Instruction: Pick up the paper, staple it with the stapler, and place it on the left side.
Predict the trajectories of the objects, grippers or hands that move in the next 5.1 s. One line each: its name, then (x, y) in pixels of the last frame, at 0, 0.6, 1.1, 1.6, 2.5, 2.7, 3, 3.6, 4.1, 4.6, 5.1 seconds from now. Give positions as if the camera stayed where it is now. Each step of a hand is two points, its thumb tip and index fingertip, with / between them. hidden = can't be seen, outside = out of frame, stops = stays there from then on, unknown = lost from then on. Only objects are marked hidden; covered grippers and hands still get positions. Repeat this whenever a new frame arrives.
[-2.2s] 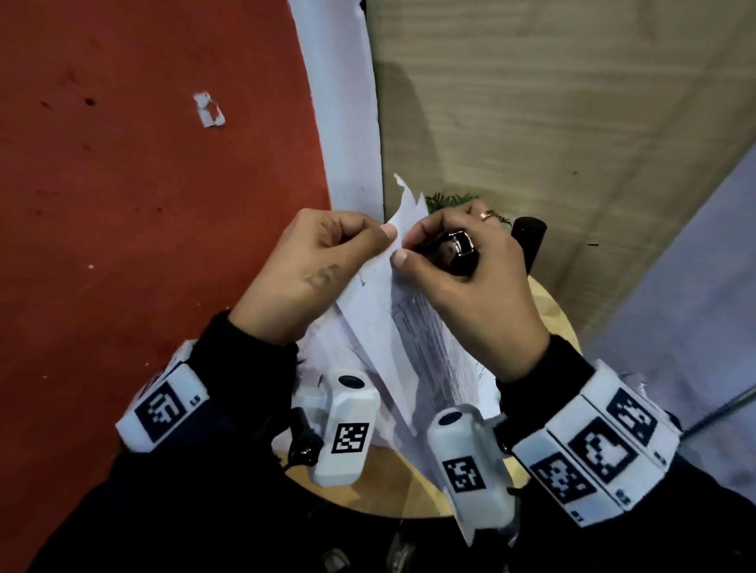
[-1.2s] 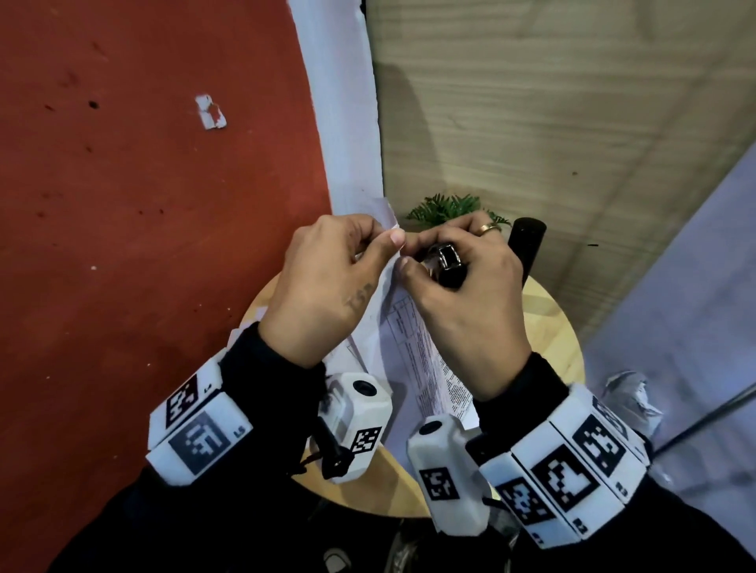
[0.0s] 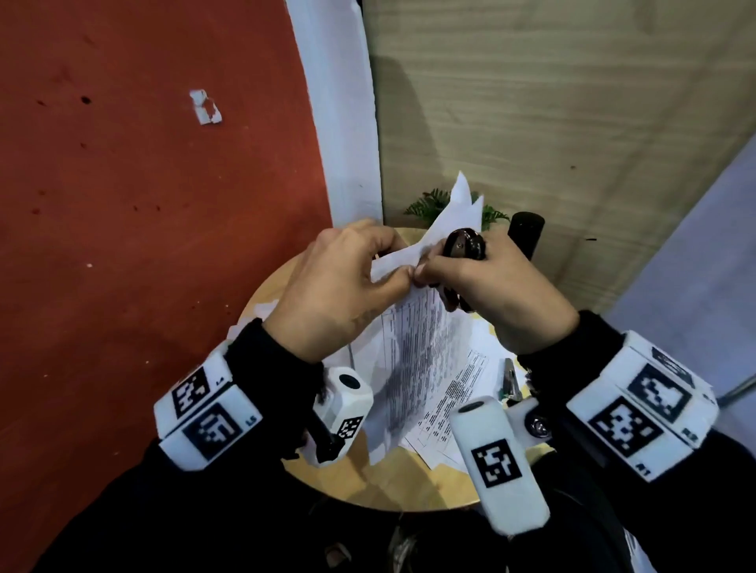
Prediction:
black staple remover: (463, 252) (470, 258) (460, 260) (478, 281) (509, 253) (504, 241) (454, 249) (421, 244) (417, 252) (426, 248) (431, 245)
set of printed sheets: (408, 331) (409, 310) (405, 306) (374, 299) (379, 285) (380, 312) (378, 346) (381, 361) (395, 378) (420, 388) (422, 388)
left hand: (423, 265)/(414, 265) (410, 269)/(393, 267) (409, 251)/(407, 254) (350, 225)/(350, 231) (369, 229)/(357, 243) (374, 225)/(355, 237) (376, 223)/(353, 259) (390, 206)/(369, 247) (398, 210)/(364, 246) (391, 213)/(367, 253) (404, 240)/(399, 254)
right hand: (414, 272)/(425, 277) (409, 261)/(421, 271) (406, 258)/(415, 272) (467, 285)/(461, 276) (472, 235)/(488, 221) (457, 230)/(476, 234) (408, 278)/(423, 228) (389, 271)/(398, 202) (387, 276)/(391, 220) (395, 276)/(399, 222) (398, 286)/(404, 215)

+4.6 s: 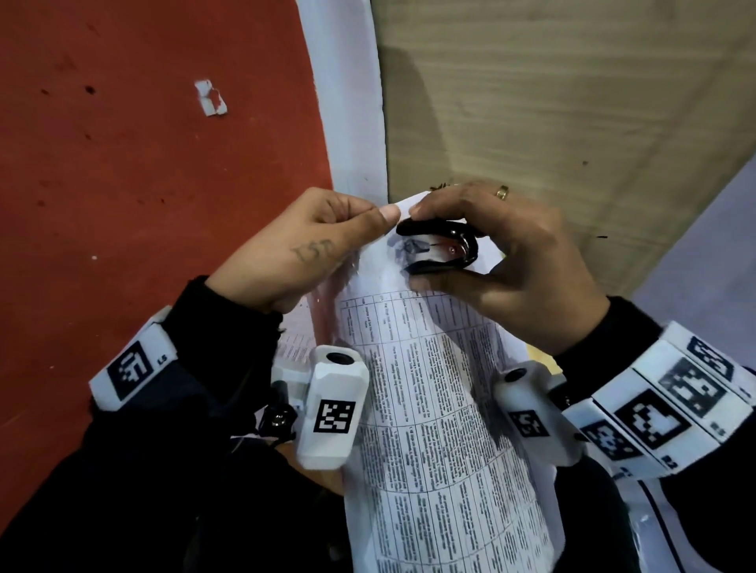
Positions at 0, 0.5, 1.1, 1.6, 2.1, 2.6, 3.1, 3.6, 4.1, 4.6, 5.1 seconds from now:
black staple remover: (439, 246) (446, 243) (448, 246) (437, 265) (451, 264) (472, 235) (515, 243) (431, 272) (421, 267) (426, 296) (451, 397)
set of printed sheets: (431, 390) (438, 395) (386, 350) (403, 373) (403, 343) (422, 340) (395, 310) hidden (320, 245) (290, 322) (298, 349)
left hand: (404, 209)/(377, 250) (417, 237)/(411, 251) (416, 240)/(402, 253) (421, 230)/(385, 265) (416, 272)/(419, 265) (428, 252)/(431, 246) (388, 232)/(370, 244) (355, 254)/(352, 248) (299, 225)/(292, 188) (251, 309)/(234, 302) (281, 343)/(244, 313)
right hand: (407, 274)/(412, 218) (411, 285)/(418, 211) (416, 285)/(417, 214) (416, 289)/(410, 243) (413, 287)/(420, 247) (422, 256)/(439, 207) (469, 256)/(489, 233) (422, 300)/(412, 267) (420, 294)/(397, 261) (404, 305)/(418, 290) (445, 394)/(457, 410)

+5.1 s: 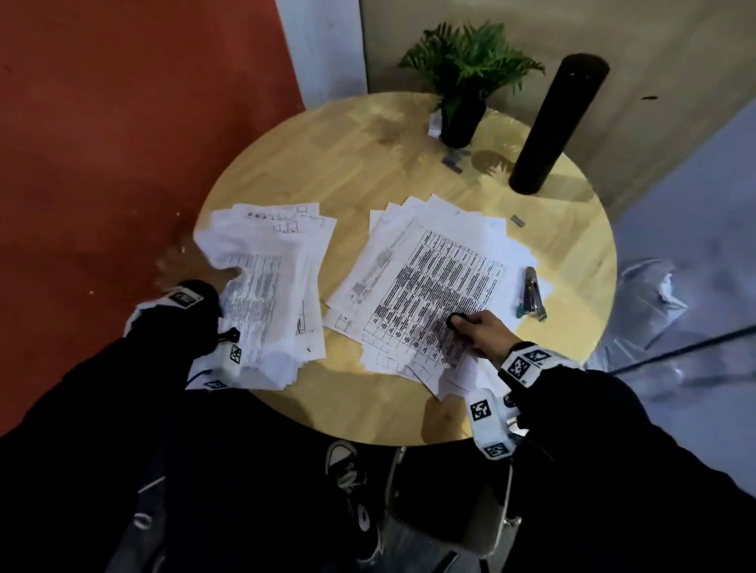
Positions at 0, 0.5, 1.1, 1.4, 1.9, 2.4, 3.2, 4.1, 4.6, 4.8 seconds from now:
black staple remover: (456, 321) (458, 325) (486, 284) (517, 202) (544, 154) (642, 104) outside (501, 154) (507, 172) (505, 176)
set of printed sheets: (254, 295) outside stops
set of printed sheets: (431, 301) (440, 297) (442, 239) (444, 195) (440, 165) (491, 129) hidden hidden outside outside
left hand: (245, 271)/(188, 237) (410, 290)/(378, 285) (378, 243)/(372, 242) (366, 232)/(365, 225) (357, 204)/(303, 170) (325, 122)/(277, 69) (442, 80)/(381, 102) (436, 22)/(411, 88) (463, 62)/(430, 95) (434, 77)/(444, 93)
right hand: (448, 318)/(463, 336) (449, 323)/(460, 328) (480, 285)/(489, 285) (527, 200)/(517, 195) (580, 156)/(541, 134) (723, 129)/(628, 82) outside (444, 223)/(446, 61) (448, 250)/(438, 49) (452, 230)/(441, 86)

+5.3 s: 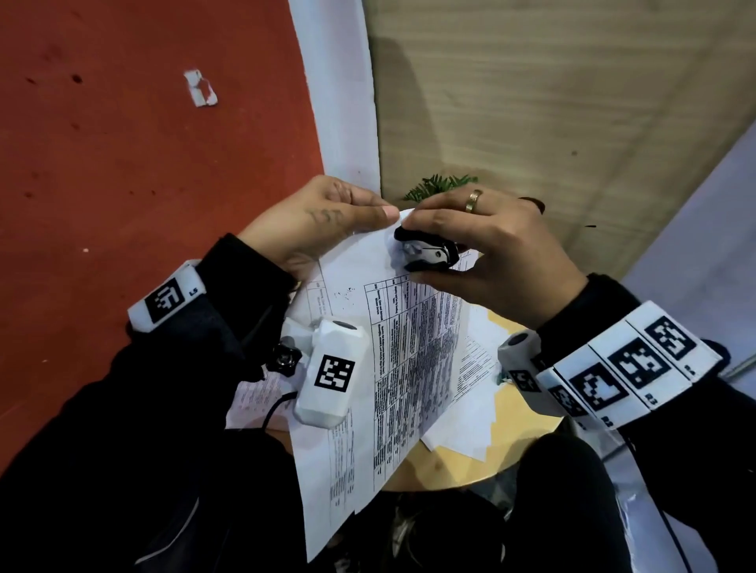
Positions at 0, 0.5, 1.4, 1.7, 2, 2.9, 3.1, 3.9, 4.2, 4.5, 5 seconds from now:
black staple remover: (426, 250) (426, 250) (434, 255) (454, 238) (469, 230) (426, 233) (427, 237) (429, 254) (430, 253) (432, 255) (431, 260)
set of printed sheets: (387, 360) (380, 362) (398, 336) (424, 322) (413, 328) (371, 309) (383, 344) (384, 351) (385, 351) (393, 354) (398, 355)
left hand: (395, 215)/(398, 221) (403, 216)/(411, 222) (420, 231)/(422, 229) (409, 255)/(421, 224) (412, 253)/(404, 226) (382, 247)/(394, 244) (387, 238)/(397, 249) (387, 241)/(400, 256) (389, 243)/(397, 259) (406, 254)/(400, 266) (403, 271)/(422, 267)
right hand: (409, 262)/(403, 222) (409, 258)/(413, 231) (413, 263)/(413, 235) (419, 254)/(428, 221) (431, 244)/(444, 212) (407, 258)/(408, 211) (407, 260)/(407, 214) (417, 276)/(406, 231) (417, 275)/(407, 231) (421, 272)/(410, 235) (408, 273)/(410, 244)

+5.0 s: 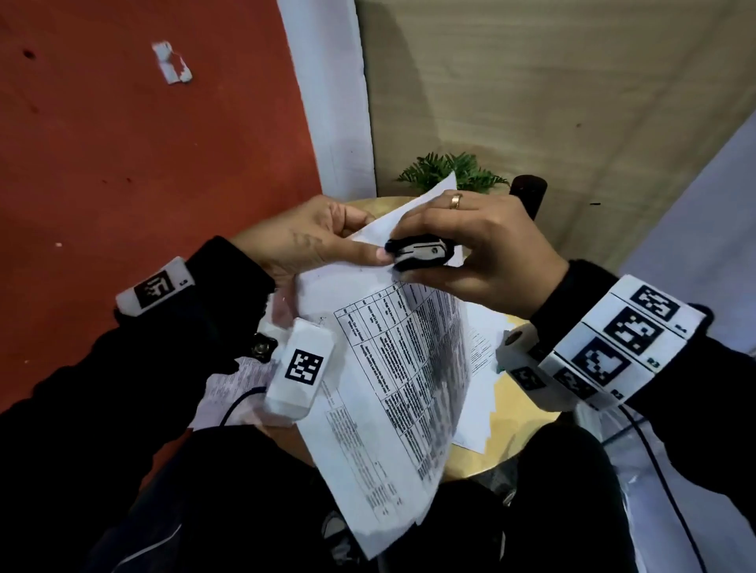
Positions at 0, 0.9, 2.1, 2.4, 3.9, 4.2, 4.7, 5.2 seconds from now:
black staple remover: (421, 252) (426, 227) (461, 257) (434, 252) (461, 396) (461, 397) (482, 362) (518, 351)
set of printed sheets: (384, 360) (394, 322) (363, 275) (349, 250) (273, 340) (287, 331) stops
set of printed sheets: (478, 360) (478, 360) (478, 360) (478, 360) (478, 360) (478, 360) (472, 294) (461, 295)
left hand: (389, 266)/(409, 261) (418, 241)/(400, 241) (361, 229)/(349, 226) (329, 225)/(337, 217) (285, 391)/(265, 349) (319, 349)/(310, 319) (403, 375)/(380, 325) (380, 339)/(360, 333)
right hand: (395, 267)/(397, 234) (380, 236)/(404, 223) (434, 275)/(438, 246) (428, 279)/(415, 243) (453, 404)/(464, 394) (456, 404)/(465, 394) (473, 370)/(486, 365) (511, 354)/(523, 353)

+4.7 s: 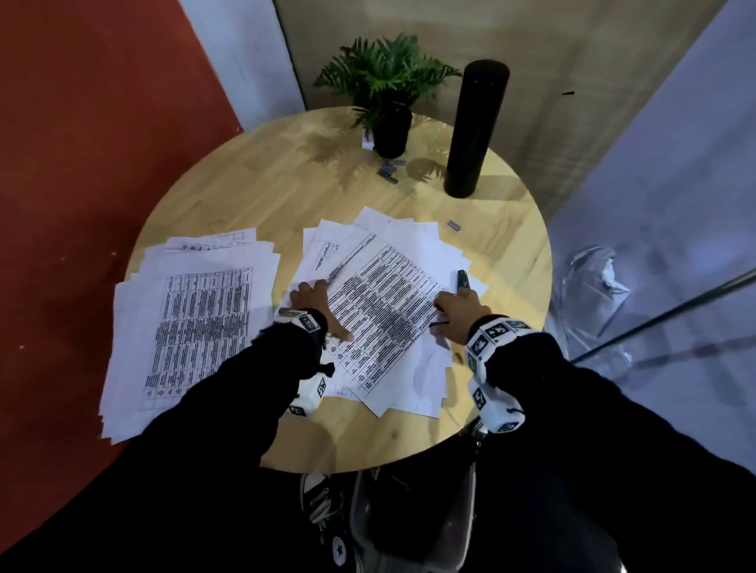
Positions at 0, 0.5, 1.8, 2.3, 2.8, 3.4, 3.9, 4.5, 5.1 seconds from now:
black staple remover: (439, 315) (480, 294) (419, 230) (434, 177) (456, 173) (294, 80) (294, 155) (247, 163) (244, 192)
set of printed sheets: (378, 310) (373, 311) (359, 242) (328, 175) (302, 208) (216, 274) (236, 306) (230, 362) (228, 364)
left hand: (353, 339)/(321, 283) (321, 302)/(300, 296) (323, 311)/(306, 290) (298, 266)/(248, 234) (148, 118)/(124, 88) (18, 102)/outside (129, 199)/(94, 104) (119, 85)/(175, 192) (158, 119)/(200, 174)
right hand: (431, 325)/(444, 319) (472, 300)/(487, 295) (417, 226)/(410, 211) (429, 179)/(412, 147) (474, 184)/(426, 130) (218, 235)/(167, 36) (234, 275)/(185, 115) (218, 217)/(174, 92) (233, 231)/(173, 152)

